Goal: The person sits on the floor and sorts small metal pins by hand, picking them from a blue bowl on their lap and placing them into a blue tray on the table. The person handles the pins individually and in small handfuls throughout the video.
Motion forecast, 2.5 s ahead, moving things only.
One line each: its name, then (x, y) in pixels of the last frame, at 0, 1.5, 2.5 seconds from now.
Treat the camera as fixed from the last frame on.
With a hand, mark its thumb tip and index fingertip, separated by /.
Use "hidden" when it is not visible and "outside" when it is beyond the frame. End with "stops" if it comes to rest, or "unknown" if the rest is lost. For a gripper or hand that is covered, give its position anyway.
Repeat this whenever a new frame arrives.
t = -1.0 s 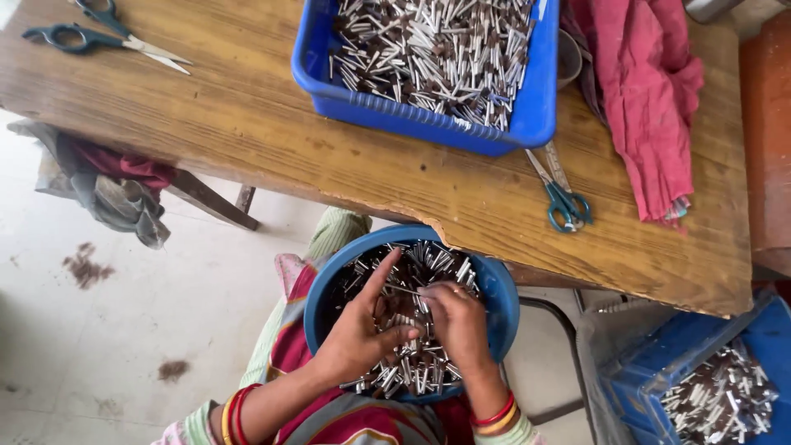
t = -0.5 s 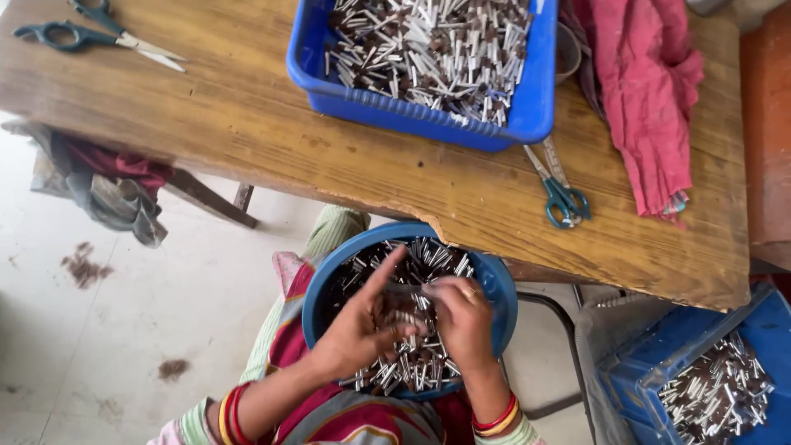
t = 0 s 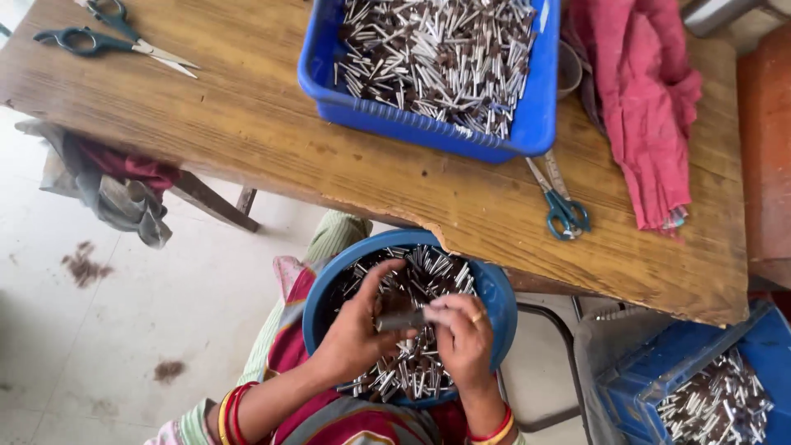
small dark flat comb: (404, 321) hidden (415, 283)
handful of silver pins with brown tips: (394, 309) (398, 355) (379, 326)
left hand: (413, 336)/(400, 260) (405, 341)/(410, 304) (385, 317)/(389, 287)
right hand: (435, 314)/(431, 310) (370, 386)/(377, 325) (427, 308)/(425, 297)

